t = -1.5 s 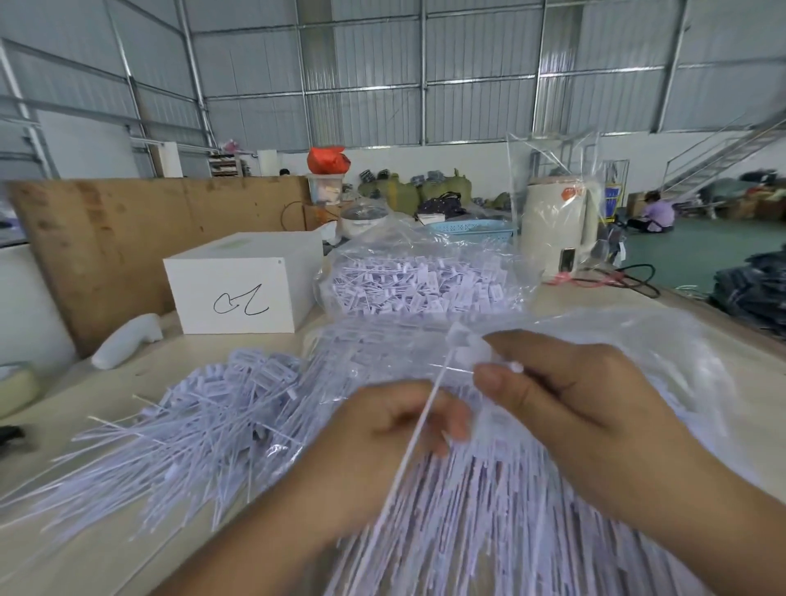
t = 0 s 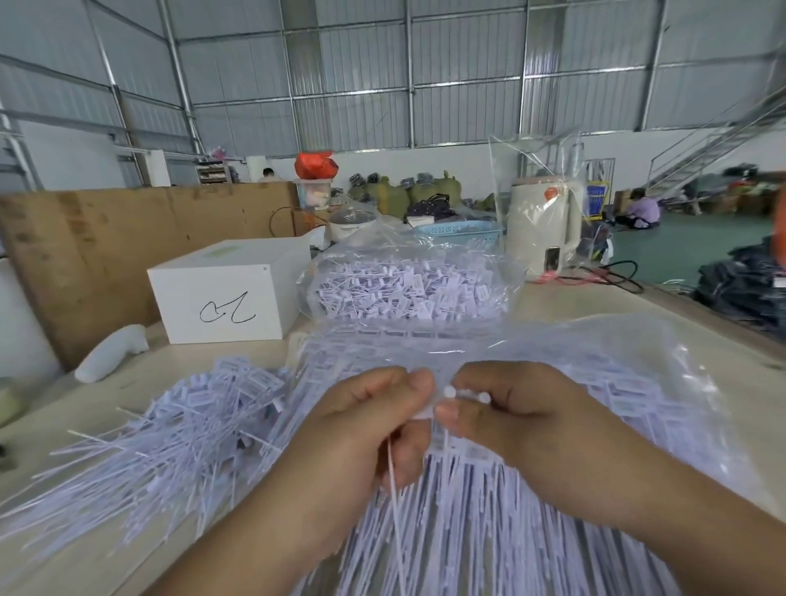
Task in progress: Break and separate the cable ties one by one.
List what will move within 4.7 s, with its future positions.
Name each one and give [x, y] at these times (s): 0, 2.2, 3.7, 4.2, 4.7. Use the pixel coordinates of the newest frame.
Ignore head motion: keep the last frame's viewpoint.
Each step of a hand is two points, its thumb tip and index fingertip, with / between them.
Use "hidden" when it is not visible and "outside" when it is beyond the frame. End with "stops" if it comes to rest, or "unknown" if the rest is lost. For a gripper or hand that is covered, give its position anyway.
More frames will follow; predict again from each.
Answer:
set of white cable ties: [436, 403] [423, 432] [413, 455] [349, 343] [442, 414]
left hand: [436, 387]/[408, 434] [454, 479]/[440, 457] [480, 503]/[450, 481] [400, 340]/[363, 349] [481, 445]/[513, 426]
right hand: [426, 406]/[448, 438] [440, 424]/[505, 450] [418, 459]/[421, 454] [534, 273]/[543, 338] [467, 411]/[432, 360]

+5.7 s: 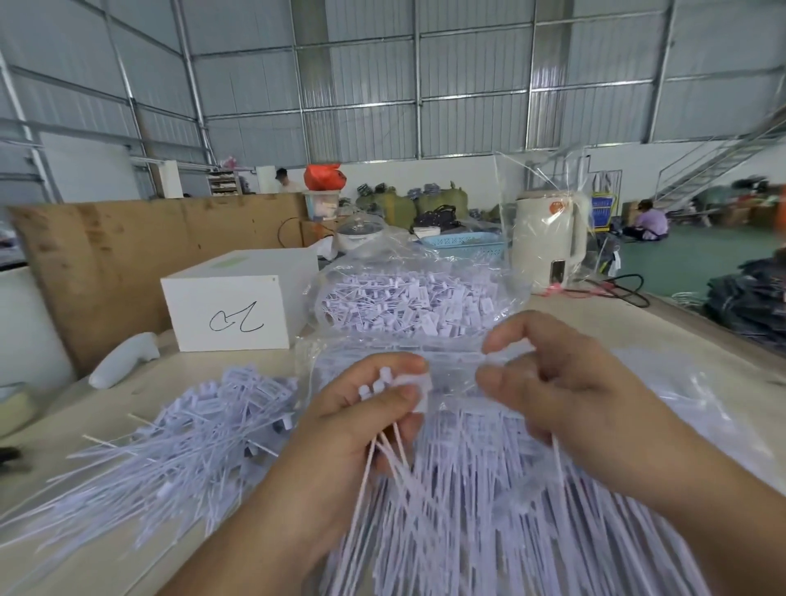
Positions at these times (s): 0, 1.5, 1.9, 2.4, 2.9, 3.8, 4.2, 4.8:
set of white cable ties: [395, 393] [432, 436] [417, 408] [418, 416] [448, 470] [407, 408] [415, 425] [426, 457]
left hand: [440, 417]/[436, 380] [463, 469]/[476, 446] [453, 421]/[458, 401] [470, 433]/[472, 411] [505, 513]/[522, 483] [487, 431]/[448, 405] [466, 465]/[465, 422] [470, 503]/[489, 459]
right hand: [470, 376]/[493, 378] [453, 448]/[508, 469] [435, 402]/[481, 433] [487, 368]/[465, 360] [476, 438]/[434, 328] [455, 371]/[479, 404] [455, 429]/[435, 351] [461, 458]/[510, 490]

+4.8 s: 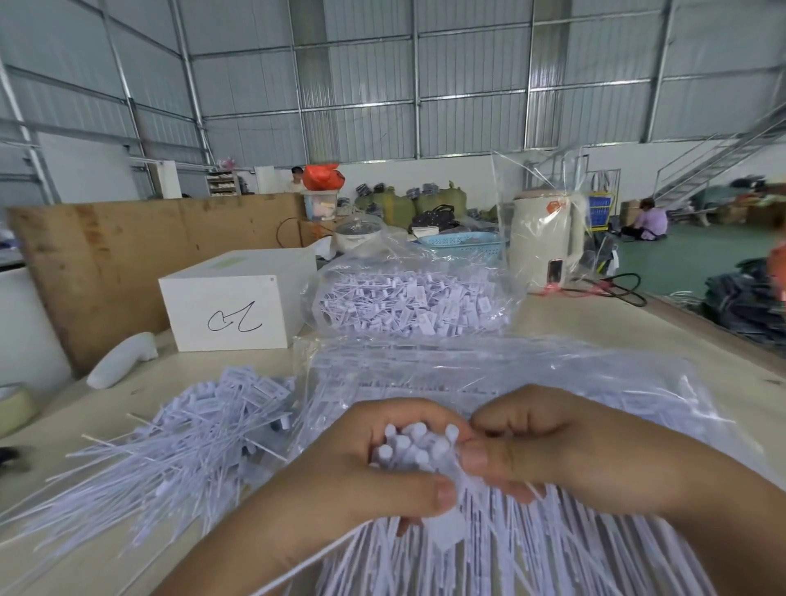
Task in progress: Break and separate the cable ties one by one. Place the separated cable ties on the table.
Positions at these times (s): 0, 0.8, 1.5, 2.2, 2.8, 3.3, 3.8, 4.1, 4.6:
set of white cable ties: [420, 455] [410, 421] [429, 429] [407, 423] [369, 380] [298, 337] [248, 389] [234, 389] [224, 383]
left hand: [463, 499]/[482, 456] [464, 444]/[469, 403] [472, 480]/[478, 421] [445, 460]/[456, 412] [413, 384]/[363, 328] [344, 347]/[332, 373] [281, 398]/[243, 356] [280, 399]/[243, 358] [277, 411]/[273, 417]
right hand: [454, 455]/[504, 487] [453, 397]/[489, 453] [446, 408]/[465, 406] [412, 407]/[409, 424] [366, 462]/[371, 495] [355, 515]/[362, 481] [406, 465]/[401, 426] [418, 479]/[415, 415] [421, 481]/[425, 429]

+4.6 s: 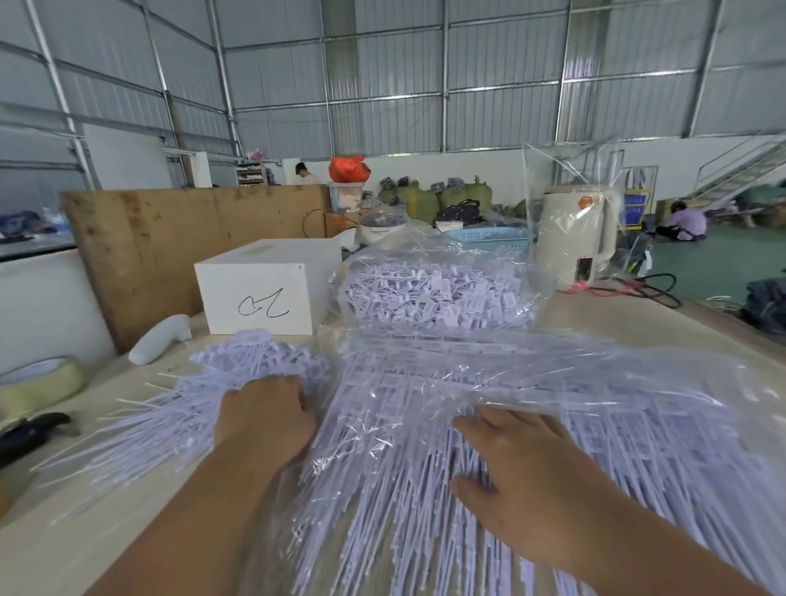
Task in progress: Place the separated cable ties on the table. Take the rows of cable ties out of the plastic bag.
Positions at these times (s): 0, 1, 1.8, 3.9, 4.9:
set of white cable ties: hidden hidden hidden [438, 355] [452, 364]
left hand: [304, 393]/[300, 399] [457, 437]/[464, 394] [435, 436]/[449, 364] [399, 360]/[393, 342] [463, 428]/[475, 400]
right hand: [444, 467]/[448, 417] [518, 413]/[506, 412] [506, 395]/[452, 383] [498, 378]/[532, 415] [472, 399]/[463, 347]

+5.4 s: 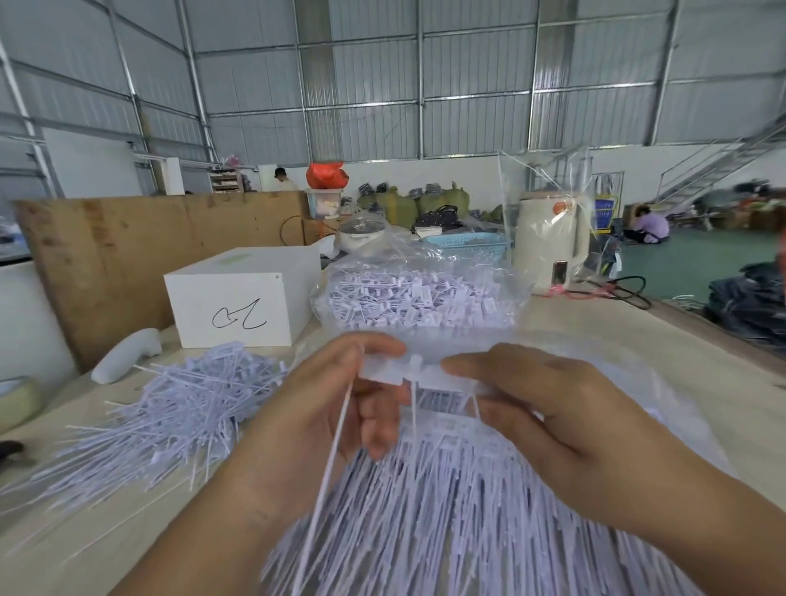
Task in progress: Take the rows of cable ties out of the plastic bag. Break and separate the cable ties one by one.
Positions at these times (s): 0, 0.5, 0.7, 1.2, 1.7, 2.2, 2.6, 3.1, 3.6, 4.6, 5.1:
set of white cable ties: [427, 375] [454, 426] [432, 405] [434, 416] [418, 402] [431, 433] [432, 447] [428, 451] [423, 441] [423, 427] [423, 428]
left hand: [370, 356]/[399, 355] [434, 479]/[358, 461] [437, 438]/[365, 450] [445, 433]/[463, 395] [459, 416]/[402, 429] [471, 465]/[503, 408] [472, 474]/[508, 432] [477, 486]/[497, 447] [464, 484]/[468, 457] [459, 471]/[499, 391] [460, 460]/[456, 444]
right hand: [475, 399]/[432, 364] [489, 470]/[472, 477] [449, 410]/[515, 450] [453, 432]/[517, 470] [433, 391]/[468, 441] [459, 434]/[429, 382] [445, 450]/[417, 391] [434, 450]/[407, 402] [436, 444]/[422, 432] [444, 436]/[432, 346] [439, 450]/[491, 463]

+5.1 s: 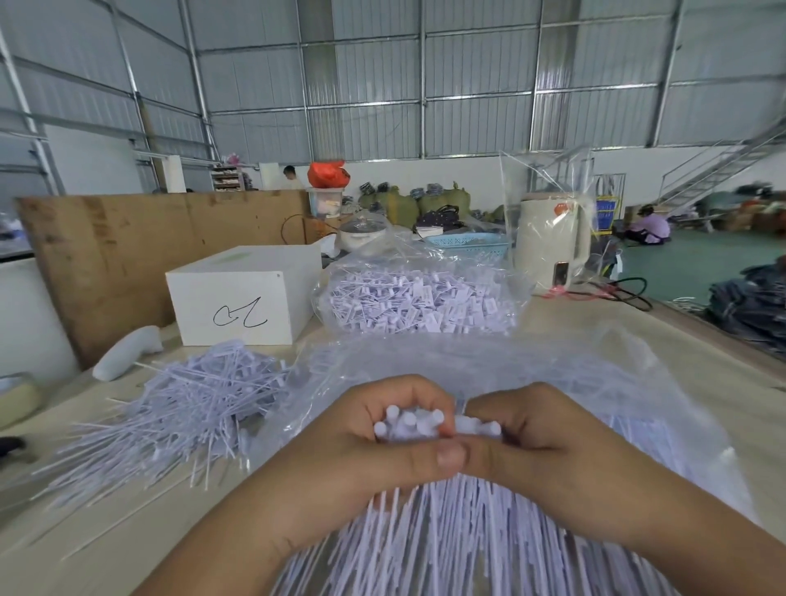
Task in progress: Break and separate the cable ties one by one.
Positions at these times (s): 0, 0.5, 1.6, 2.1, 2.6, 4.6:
set of white cable ties: [425, 426] [414, 389] [417, 399] [421, 401] [426, 434] [427, 445]
left hand: [462, 458]/[458, 443] [453, 394]/[434, 399] [449, 408]/[439, 412] [450, 409]/[448, 409] [478, 459]/[484, 435] [465, 481]/[472, 465]
right hand: [440, 449]/[492, 462] [447, 393]/[505, 422] [441, 399]/[507, 438] [442, 405]/[498, 448] [462, 413]/[430, 354] [428, 449]/[442, 473]

